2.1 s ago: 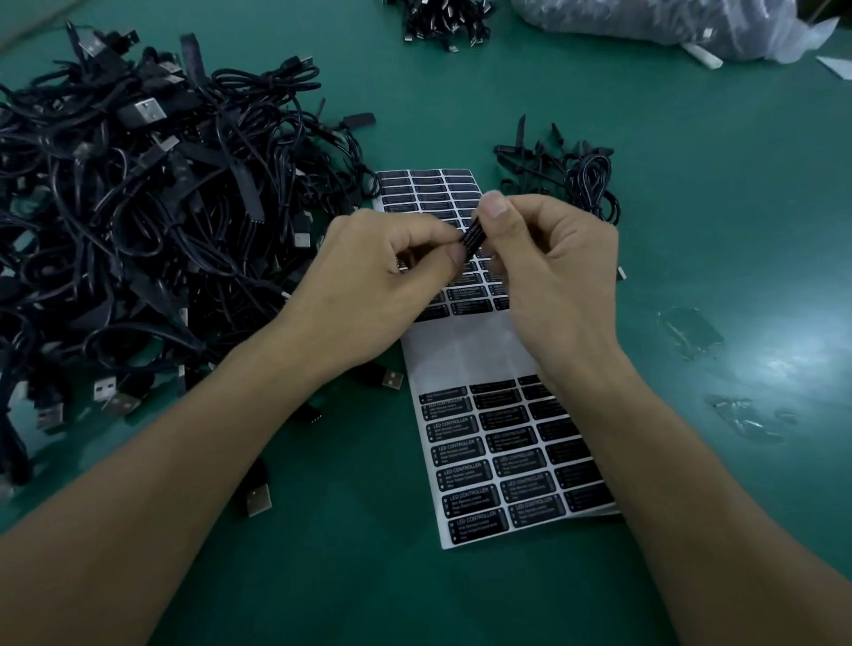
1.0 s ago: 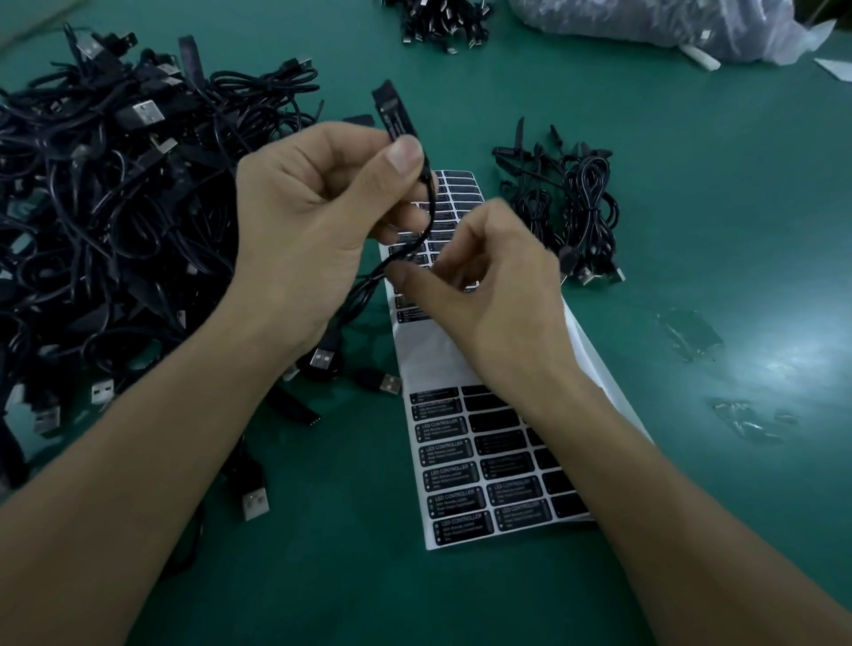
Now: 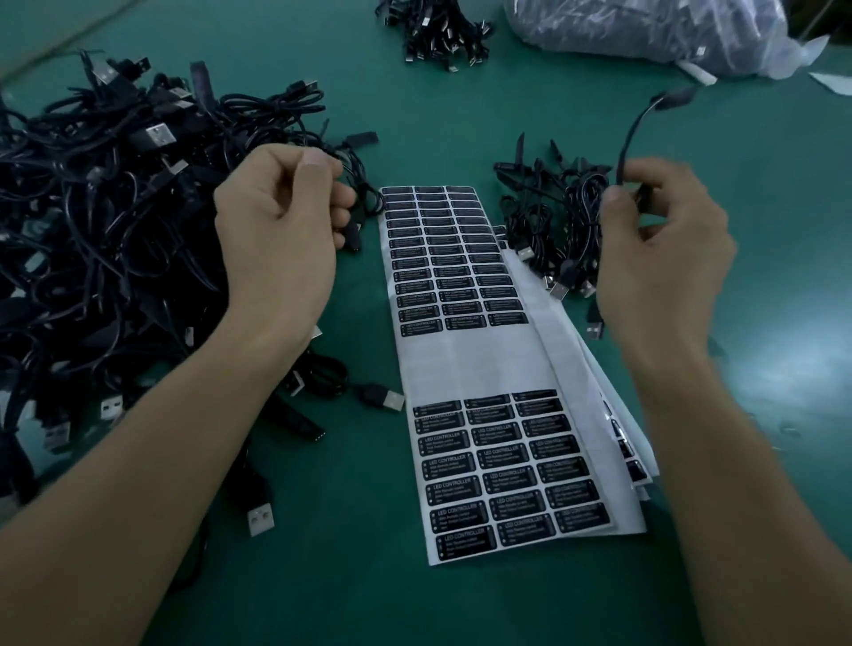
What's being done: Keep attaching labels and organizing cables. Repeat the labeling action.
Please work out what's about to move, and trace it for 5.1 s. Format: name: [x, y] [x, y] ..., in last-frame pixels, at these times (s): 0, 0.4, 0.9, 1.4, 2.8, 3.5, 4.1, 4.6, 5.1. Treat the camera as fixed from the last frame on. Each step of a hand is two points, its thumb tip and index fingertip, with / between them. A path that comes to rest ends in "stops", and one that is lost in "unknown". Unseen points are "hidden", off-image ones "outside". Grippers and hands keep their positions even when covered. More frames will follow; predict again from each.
black bundled USB cable: [626, 193] [608, 216] stops
black bundled USB cable: hidden hidden [352, 156] [487, 187] [449, 237] [460, 256] [453, 248] [459, 248] [442, 250]
left hand: [311, 157]/[340, 172] [394, 196]/[375, 179] [369, 185]/[367, 169] [396, 157]/[460, 163] [447, 236]/[433, 271] [456, 256]/[438, 282] [446, 250]/[433, 286] [450, 247]/[428, 286] [469, 264]/[431, 283]
right hand: [618, 184]/[609, 168] [580, 217]/[606, 167] [540, 229]/[533, 215] [499, 231]/[583, 133] [449, 299]/[484, 242] [468, 295]/[469, 249] [479, 288]/[498, 235] [492, 276]/[495, 259] [493, 281]/[480, 257]

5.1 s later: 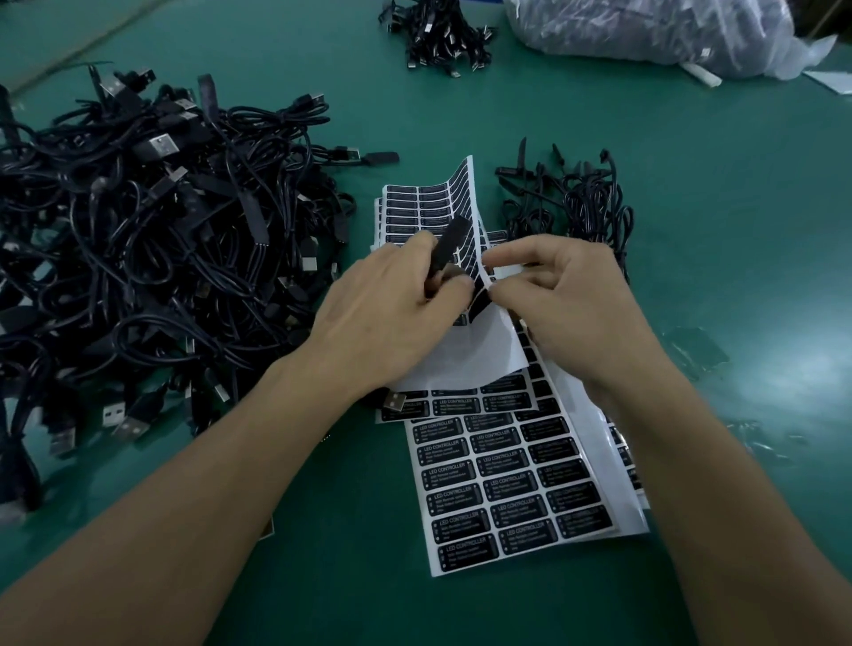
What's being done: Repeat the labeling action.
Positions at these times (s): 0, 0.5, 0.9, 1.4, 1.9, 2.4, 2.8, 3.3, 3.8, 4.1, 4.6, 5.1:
black bundled USB cable: [441, 256] [435, 252] [433, 250] [434, 252] [388, 233] [388, 230] [391, 232] [446, 233] [473, 257] [463, 243] [462, 252] [462, 253]
partly used sheet of black labels: [455, 288] [450, 285] [446, 287] [444, 291] [432, 298] stops
small black label sticker: [479, 301] [474, 300] [470, 297] [469, 297] [447, 285] [454, 271] [463, 256] [496, 195] [516, 191] [490, 219] [474, 232] [467, 238]
left hand: [468, 270]/[430, 289] [492, 308]/[433, 287] [478, 304]/[425, 284] [458, 292]/[422, 283] [436, 274]/[395, 260] [438, 265]/[393, 255] [449, 276]/[400, 260] [443, 237]/[446, 289] [458, 259]/[458, 299] [449, 248]/[455, 295] [464, 268]/[458, 303] [460, 268]/[450, 305]
right hand: [492, 286]/[479, 262] [481, 289]/[500, 272] [474, 291]/[504, 280] [481, 292]/[507, 275] [454, 296]/[478, 289] [463, 276]/[457, 290] [470, 262]/[463, 274] [482, 226]/[502, 208] [492, 225]/[521, 206] [496, 228]/[488, 238] [485, 233]/[475, 243] [475, 239]/[467, 248]

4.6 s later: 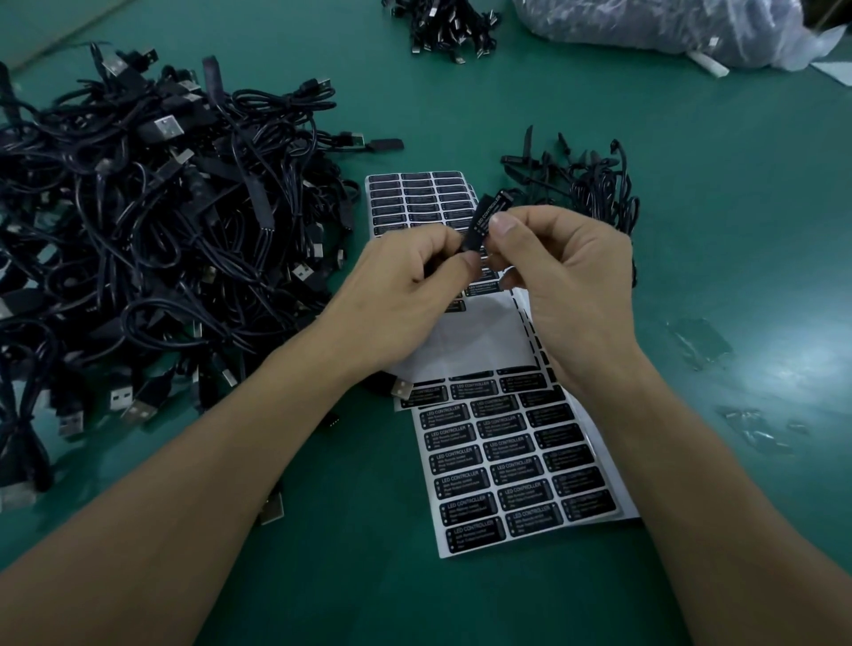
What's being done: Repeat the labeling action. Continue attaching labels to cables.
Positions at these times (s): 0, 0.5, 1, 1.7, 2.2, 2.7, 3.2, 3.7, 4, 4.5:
black bundled USB cable: [471, 238] [472, 241] [471, 242] [475, 234] [478, 233] [487, 244] [437, 270] [598, 224] [625, 224] [617, 205]
small black label sticker: [490, 216] [482, 222] [482, 223] [481, 219] [485, 218] [489, 236] [456, 147] [630, 99] [672, 131] [626, 142]
left hand: [473, 255]/[467, 290] [469, 255]/[459, 293] [470, 256]/[465, 291] [463, 242]/[455, 285] [461, 246]/[460, 287] [496, 251]/[467, 290] [456, 170]/[486, 166] [355, 146]/[386, 168] [366, 243]/[342, 206] [343, 219]/[317, 225]
right hand: [495, 220]/[485, 230] [485, 226]/[477, 235] [485, 227]/[480, 235] [482, 228]/[476, 232] [477, 224]/[506, 215] [501, 207]/[488, 241] [385, 311]/[398, 298] [593, 180]/[578, 239] [598, 204]/[651, 189] [564, 205]/[570, 179]

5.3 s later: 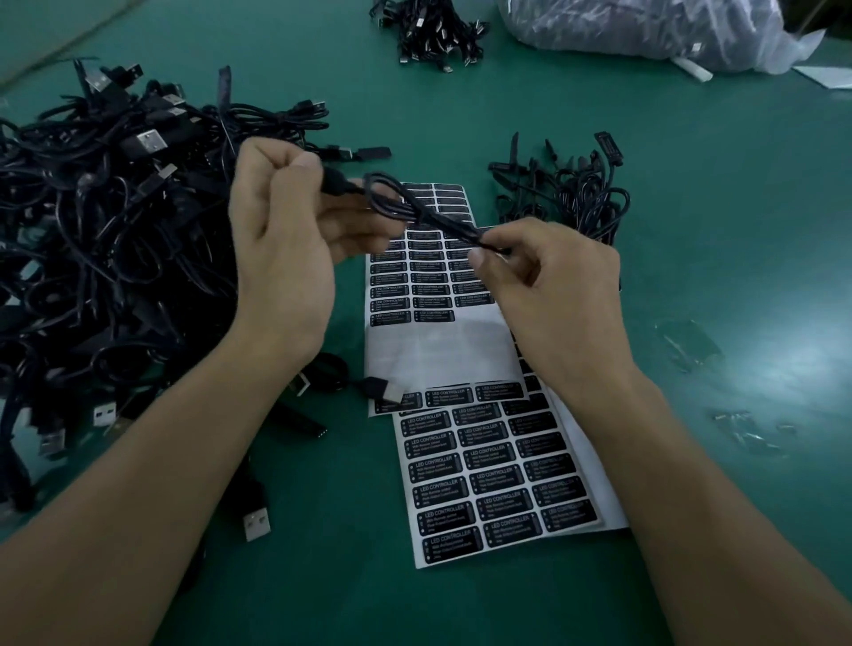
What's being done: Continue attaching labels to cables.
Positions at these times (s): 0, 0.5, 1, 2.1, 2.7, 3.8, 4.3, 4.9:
black bundled USB cable: [419, 213] [377, 204] [418, 265] [434, 257] [411, 238] [390, 238] [350, 210] [358, 215]
partly used sheet of black labels: [431, 288] [431, 288] [431, 288] [430, 280] [431, 268] [430, 272] [426, 279] [432, 288]
small black label sticker: [434, 316] [434, 316] [434, 316] [434, 316] [434, 316] [436, 285] [416, 283] [434, 280]
right hand: [477, 248]/[475, 245] [478, 249]/[477, 238] [486, 256]/[465, 219] [442, 316]/[455, 242] [466, 298]/[471, 236] [467, 303]/[458, 247] [450, 305]/[461, 260] [417, 284]/[438, 302]

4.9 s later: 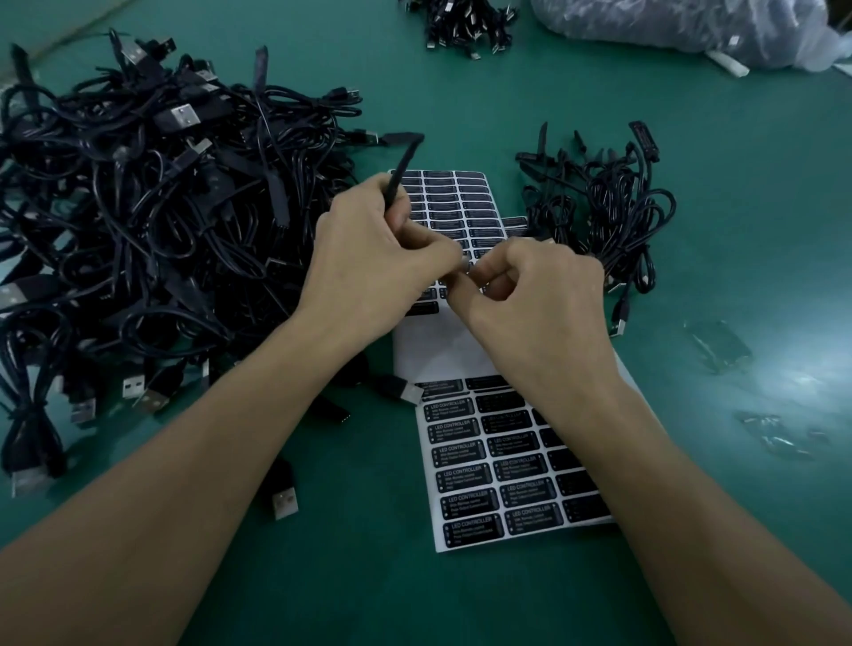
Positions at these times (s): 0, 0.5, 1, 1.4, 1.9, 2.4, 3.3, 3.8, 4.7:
black bundled USB cable: [390, 197] [398, 203] [452, 205] [486, 247] [474, 237] [476, 241] stops
small black label sticker: [465, 266] [472, 263] [506, 212] [547, 177] [513, 207] [495, 226] stops
left hand: [452, 252]/[398, 226] [462, 247]/[402, 234] [445, 214]/[454, 263] [486, 252]/[476, 289] [477, 246]/[459, 288] [478, 254]/[467, 289] [480, 255]/[487, 268] [479, 257]/[488, 270] [481, 257]/[483, 274]
right hand: [445, 270]/[464, 289] [464, 268]/[460, 277] [503, 226]/[502, 240] [504, 219]/[539, 194] [512, 215]/[501, 237] [496, 223]/[488, 240] stops

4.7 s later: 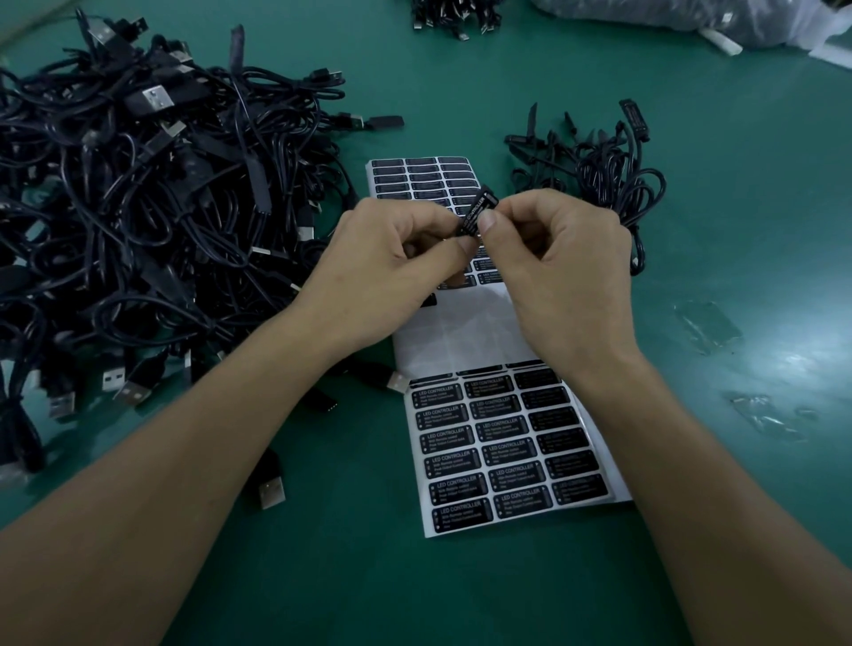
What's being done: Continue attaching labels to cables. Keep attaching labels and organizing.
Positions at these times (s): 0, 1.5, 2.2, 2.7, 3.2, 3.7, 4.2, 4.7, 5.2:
black bundled USB cable: [466, 228] [464, 228] [471, 224] [437, 196] [417, 236] [656, 193] [628, 216] stops
small black label sticker: [478, 210] [477, 212] [489, 213] [453, 158] [324, 111] [701, 85] [677, 117] [655, 148] [655, 148]
left hand: [468, 242]/[470, 259] [458, 233]/[471, 260] [458, 242]/[468, 275] [440, 175]/[460, 165] [360, 94]/[367, 118] [322, 131]/[346, 136] [377, 214]/[348, 201] [334, 210]/[341, 205] [311, 144]/[310, 123]
right hand: [486, 211]/[475, 229] [469, 218]/[473, 229] [467, 214]/[481, 208] [461, 240]/[450, 198] [400, 264]/[393, 251] [655, 174]/[645, 145] [574, 186]/[572, 168] [483, 236]/[471, 237] [473, 246]/[463, 245]

